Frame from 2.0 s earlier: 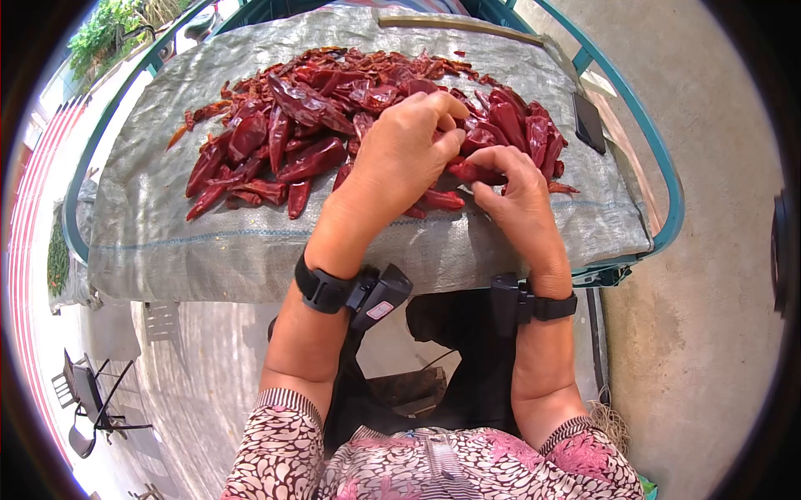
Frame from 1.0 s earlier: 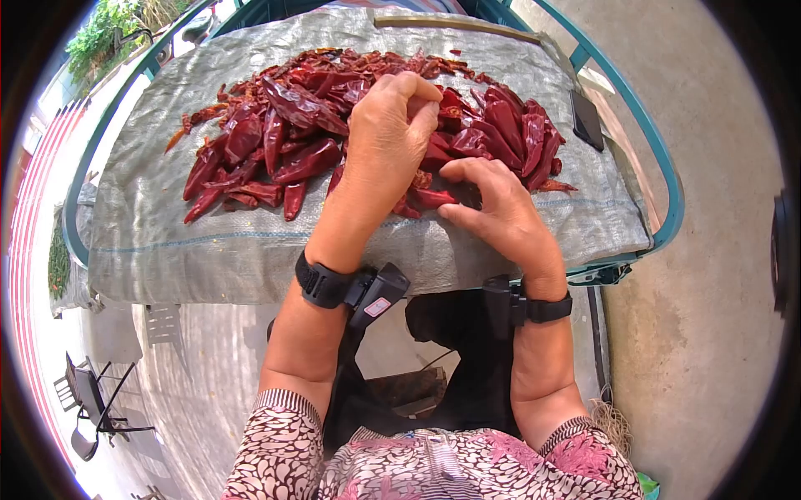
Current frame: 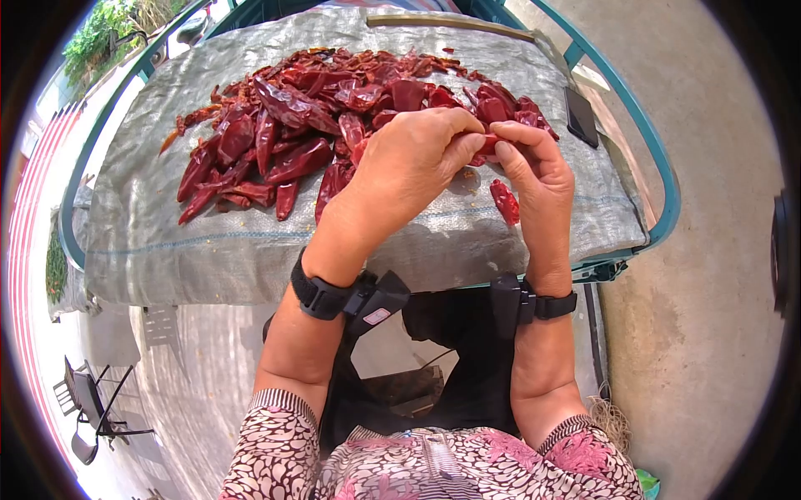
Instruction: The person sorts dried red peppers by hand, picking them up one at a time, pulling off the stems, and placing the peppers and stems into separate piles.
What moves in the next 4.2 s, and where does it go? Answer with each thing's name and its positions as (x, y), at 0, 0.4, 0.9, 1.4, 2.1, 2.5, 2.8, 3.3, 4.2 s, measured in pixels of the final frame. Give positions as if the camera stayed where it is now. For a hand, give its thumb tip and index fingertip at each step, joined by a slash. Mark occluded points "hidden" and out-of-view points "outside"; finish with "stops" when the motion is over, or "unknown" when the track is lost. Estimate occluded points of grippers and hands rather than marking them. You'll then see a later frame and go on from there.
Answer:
large pointed red pepper: hidden hidden hidden hidden (502, 139) (502, 139) (502, 139) (489, 123) (455, 177)
small wrinkled red pepper: (504, 201) (504, 201) (499, 178) (532, 126) (532, 138) (535, 132) (535, 132) hidden hidden
left hand: (478, 142)/(474, 129) (445, 112)/(439, 107) (456, 134)/(453, 115) (445, 114)/(442, 105) (462, 127)/(468, 102) (459, 124)/(470, 116) (467, 127)/(476, 119) (487, 118)/(470, 100) (429, 145)/(433, 135)
right hand: (496, 147)/(496, 128) (503, 158)/(502, 153) (489, 167)/(495, 150) (533, 146)/(545, 123) (512, 161)/(531, 139) (515, 156)/(539, 144) (524, 152)/(539, 147) (500, 149)/(505, 139) (500, 153)/(510, 140)

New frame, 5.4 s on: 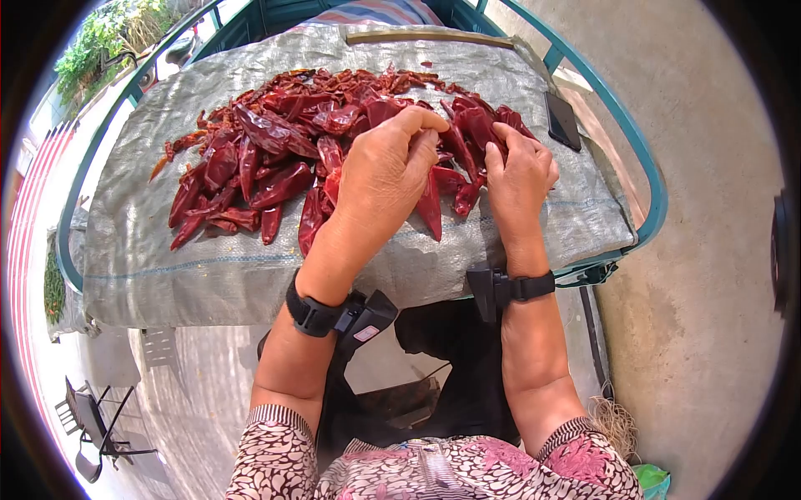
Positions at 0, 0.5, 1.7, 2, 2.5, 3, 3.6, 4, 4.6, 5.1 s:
orange-red pepper: hidden hidden hidden (489, 134) (480, 134) (464, 159) (462, 159) (461, 163) (459, 170) (459, 170)
long dark red pepper: hidden hidden hidden hidden hidden (502, 187) (504, 170) (478, 161) (502, 130) (484, 167)
left hand: (431, 132)/(443, 126) (435, 149)/(433, 127) (436, 141)/(436, 127) (434, 140)/(428, 127) (447, 125)/(444, 124) (448, 146)/(450, 133) (463, 164)/(467, 142) (458, 143)/(453, 118) (430, 112)/(422, 94) (424, 122)/(421, 104)
right hand: (487, 147)/(498, 128) (498, 141)/(504, 126) (483, 171)/(488, 161) (489, 147)/(502, 142) (477, 150)/(486, 140) (521, 161)/(535, 155) (520, 148)/(537, 132) (492, 160)/(510, 132) (510, 147)/(523, 146) (492, 170)/(508, 157)

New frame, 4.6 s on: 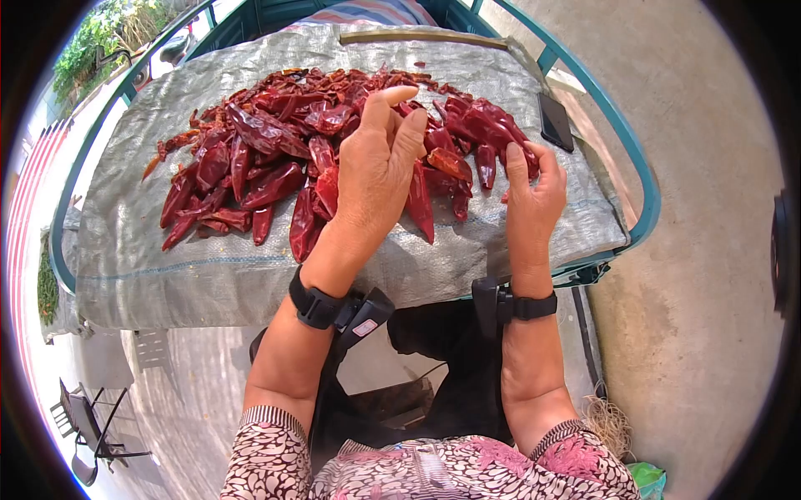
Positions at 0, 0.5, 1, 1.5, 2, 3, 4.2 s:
long dark red pepper: (494, 131) (476, 168) (478, 153) (497, 147) (490, 165) (490, 165) hidden
small orange-red pepper piece: (513, 193) (513, 193) (513, 193) (513, 193) (513, 193) (526, 151) (452, 100)
left hand: (423, 112)/(414, 94) (417, 123)/(414, 105) (423, 123)/(426, 116) (483, 149)/(475, 124) (475, 137)/(465, 116) (446, 119)/(446, 103) (437, 113)/(430, 100)
right hand: (502, 148)/(515, 147) (485, 171)/(500, 158) (489, 168)/(497, 144) (500, 165)/(507, 142) (532, 168)/(539, 156) (516, 153)/(515, 145) (466, 118)/(473, 106)

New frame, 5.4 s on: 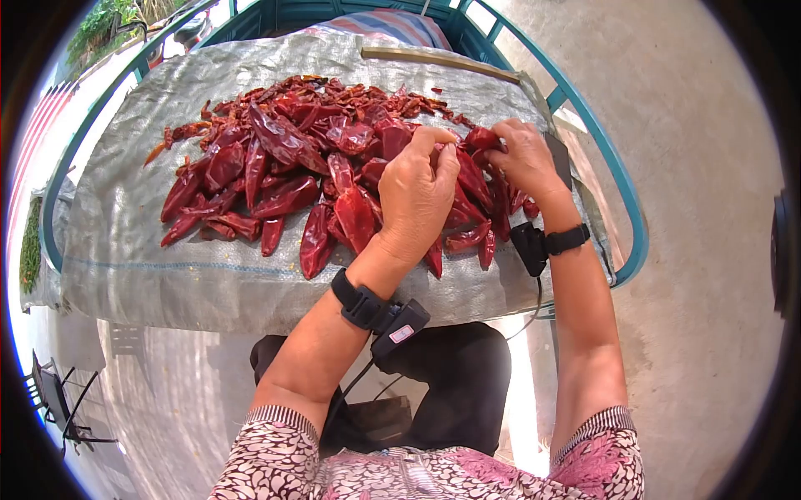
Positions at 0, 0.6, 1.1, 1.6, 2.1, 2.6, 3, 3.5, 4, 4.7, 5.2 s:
plump dark red pepper: (483, 140) (516, 145) (557, 164) (509, 172) (500, 176) (470, 174) (470, 174) (470, 174) hidden hidden hidden
broad tapered red pepper: hidden hidden hidden hidden (491, 147) (481, 145) (491, 127) (465, 143) (507, 105) (546, 198) (534, 217)
left hand: (449, 148)/(448, 142) (487, 172)/(480, 145) (470, 171)/(457, 167) (486, 162)/(484, 145) (470, 174)/(470, 162) (442, 157)/(451, 143) (439, 155)/(449, 143) (441, 158)/(449, 146) (453, 148)/(454, 131) (482, 174)/(473, 153) (498, 190)/(499, 177)
right hand: (491, 153)/(490, 131) (500, 161)/(502, 152) (540, 171)/(536, 173) (502, 186)/(496, 177) (503, 183)/(510, 170) (484, 161)/(496, 142) (490, 144)/(494, 133) (477, 147)/(456, 131) (493, 121)/(497, 108) (520, 193)/(517, 189) (516, 207)/(512, 196)

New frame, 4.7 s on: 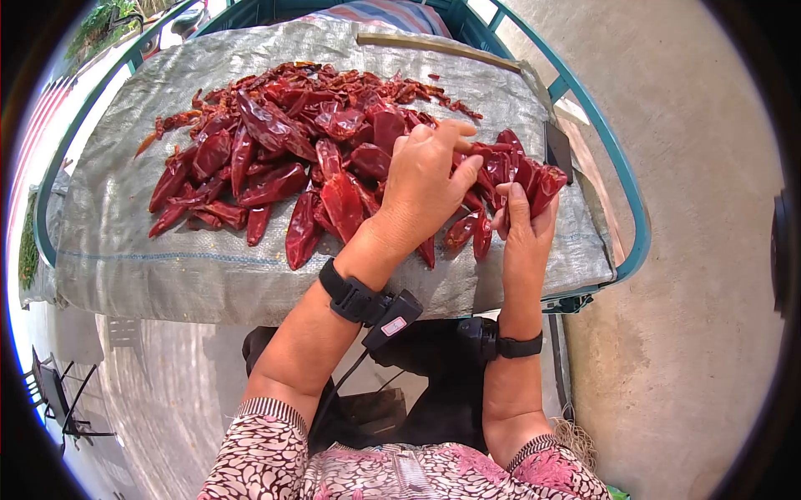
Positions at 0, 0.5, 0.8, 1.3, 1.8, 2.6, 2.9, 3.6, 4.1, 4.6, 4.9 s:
broad tapered red pepper: (546, 187) (533, 207) (573, 207) (499, 197) (497, 207) hidden hidden hidden hidden hidden hidden
wide dark red pepper: hidden hidden hidden hidden hidden (525, 137) (514, 171) (500, 199) (500, 199) (500, 199) hidden
narrow tapered red pepper: hidden hidden hidden hidden hidden hidden (517, 146) (520, 159) (515, 150) (545, 109) (496, 168)
left hand: (478, 160)/(468, 139) (494, 178)/(496, 164) (479, 157)/(471, 141) (498, 173)/(492, 157) (482, 188)/(508, 175) (497, 165)/(499, 140) (476, 148)/(482, 142) (498, 171)/(501, 153) (456, 133)/(456, 129) (470, 136)/(463, 120) (491, 155)/(483, 143)
right hand: (518, 181)/(515, 177) (513, 196)/(510, 185) (552, 197)/(547, 191) (492, 201)/(504, 183) (516, 187)/(530, 175) (524, 159)/(539, 139) (516, 193)/(527, 168) (523, 180)/(530, 160) (524, 134)/(529, 120) (540, 132)/(544, 113) (496, 196)/(500, 177)

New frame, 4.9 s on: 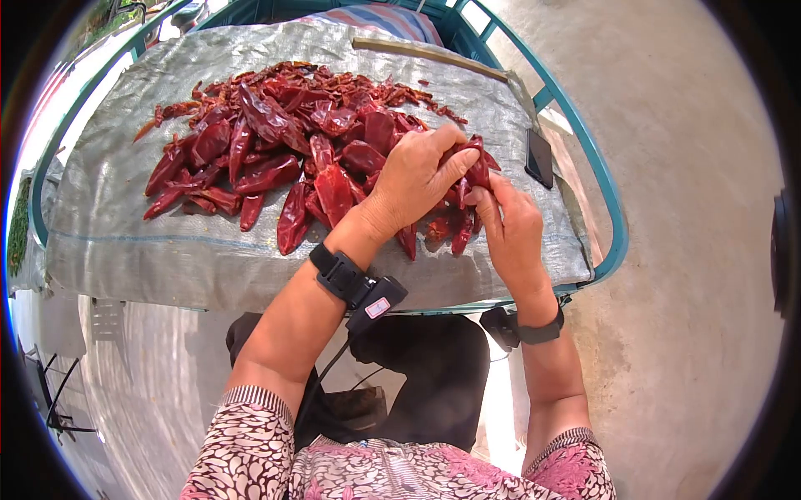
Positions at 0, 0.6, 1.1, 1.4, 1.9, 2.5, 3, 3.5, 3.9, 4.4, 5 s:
elongated red pepper: hidden hidden (499, 176) (532, 153) (488, 113) (414, 154) hidden hidden hidden hidden hidden
long curved red pepper: hidden hidden hidden (485, 168) (485, 168) (509, 177) (485, 190) (521, 182) (493, 166) hidden hidden
smooth bright red pepper: hidden hidden hidden hidden hidden hidden hidden hidden hidden (534, 154) (464, 156)
left hand: (472, 153)/(466, 143) (413, 123)/(416, 111) (357, 142)/(367, 130) (371, 154)/(380, 135) (469, 152)/(463, 131) (431, 167)/(433, 138) (460, 194)/(456, 183) (469, 200)/(466, 174) (441, 192)/(442, 160) (449, 176)/(444, 144) (455, 154)/(454, 147)
right hand: (477, 192)/(481, 175) (506, 167)/(511, 164) (489, 190)/(504, 168) (528, 158)/(541, 147) (433, 185)/(452, 163) (537, 197)/(537, 190) (497, 197)/(496, 182) (531, 199)/(546, 185) (503, 180)/(512, 153) (529, 157)/(536, 150) (480, 181)/(487, 165)

